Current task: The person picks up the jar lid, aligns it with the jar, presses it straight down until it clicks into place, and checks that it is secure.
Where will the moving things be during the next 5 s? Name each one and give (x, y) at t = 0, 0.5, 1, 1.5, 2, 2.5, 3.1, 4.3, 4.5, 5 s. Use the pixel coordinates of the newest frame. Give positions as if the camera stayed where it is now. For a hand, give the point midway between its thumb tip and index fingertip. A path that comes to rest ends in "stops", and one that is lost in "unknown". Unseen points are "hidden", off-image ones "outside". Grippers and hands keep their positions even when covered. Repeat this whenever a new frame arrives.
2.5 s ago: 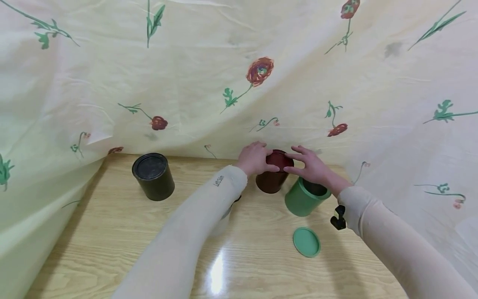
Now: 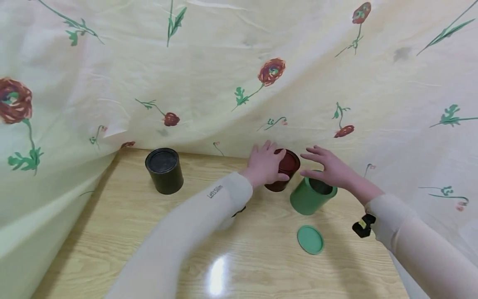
left hand: (295, 164) (302, 187) (307, 208) (304, 223) (303, 231) (301, 235) (305, 238) (307, 241) (305, 241) (306, 237)
right hand: (310, 165) (321, 186) (329, 204) (338, 221) (333, 233) (332, 241) (327, 242) (319, 244) (317, 244) (319, 241)

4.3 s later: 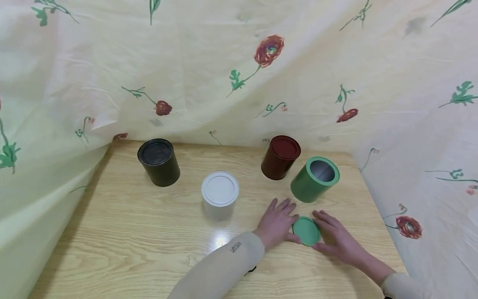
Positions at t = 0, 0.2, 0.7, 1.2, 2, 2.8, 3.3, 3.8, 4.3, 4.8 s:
round green lid: (306, 231) (305, 231) (306, 228) (315, 214) (327, 189) (326, 173) stops
left hand: (308, 230) (307, 231) (308, 227) (316, 212) (327, 187) (327, 172) stops
right hand: (321, 233) (319, 234) (321, 230) (330, 217) (344, 192) (343, 176) (343, 173) (339, 175) stops

